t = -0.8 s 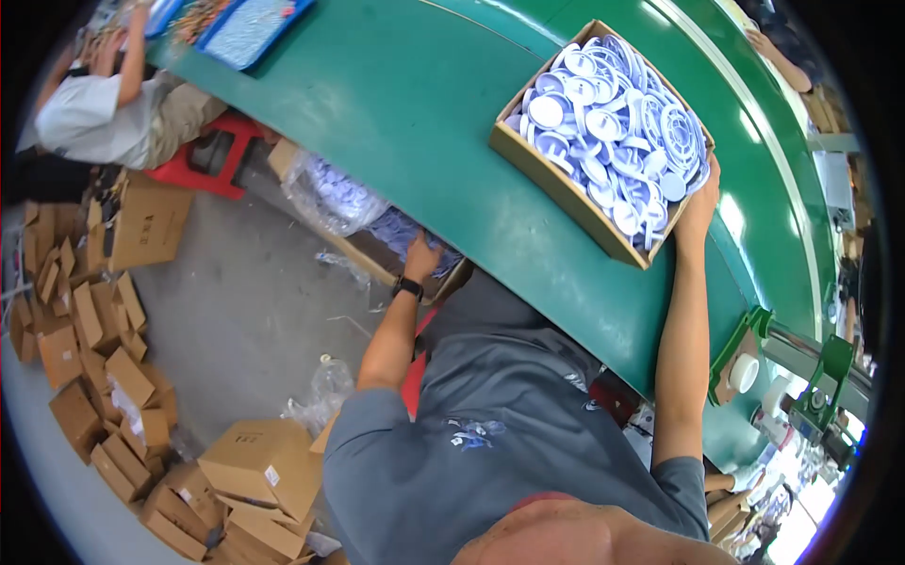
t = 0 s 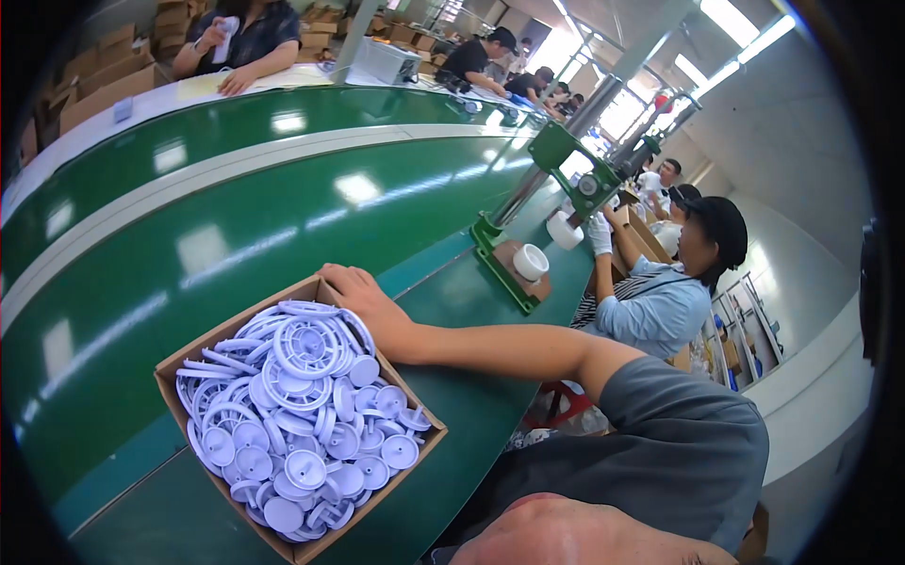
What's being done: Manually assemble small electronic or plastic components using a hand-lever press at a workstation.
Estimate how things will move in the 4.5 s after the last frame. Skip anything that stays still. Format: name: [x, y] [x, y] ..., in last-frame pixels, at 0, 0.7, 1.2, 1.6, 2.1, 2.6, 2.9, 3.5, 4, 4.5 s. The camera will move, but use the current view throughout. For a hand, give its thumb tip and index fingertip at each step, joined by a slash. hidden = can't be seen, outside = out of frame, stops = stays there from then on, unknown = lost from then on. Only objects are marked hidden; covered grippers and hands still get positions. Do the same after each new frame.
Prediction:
bunch of lavender plastic rings: hidden hidden hidden outside outside [177, 353] [211, 378] [248, 369] [229, 380] [223, 375]
left hand: [427, 278]/[416, 271] [385, 315]/[371, 312] [305, 476]/[290, 482] outside outside [204, 376]/[173, 342] [254, 404]/[210, 344] [288, 438]/[272, 372] [214, 374]/[185, 346] [182, 352]/[167, 341]
right hand: [326, 328]/[318, 289] [312, 328]/[306, 296] [299, 319]/[294, 312] [305, 294]/[286, 272] [307, 273]/[294, 244] [233, 324]/[194, 242] [237, 366]/[185, 326] [272, 347]/[213, 328] [249, 383]/[212, 341] [246, 372]/[217, 325]

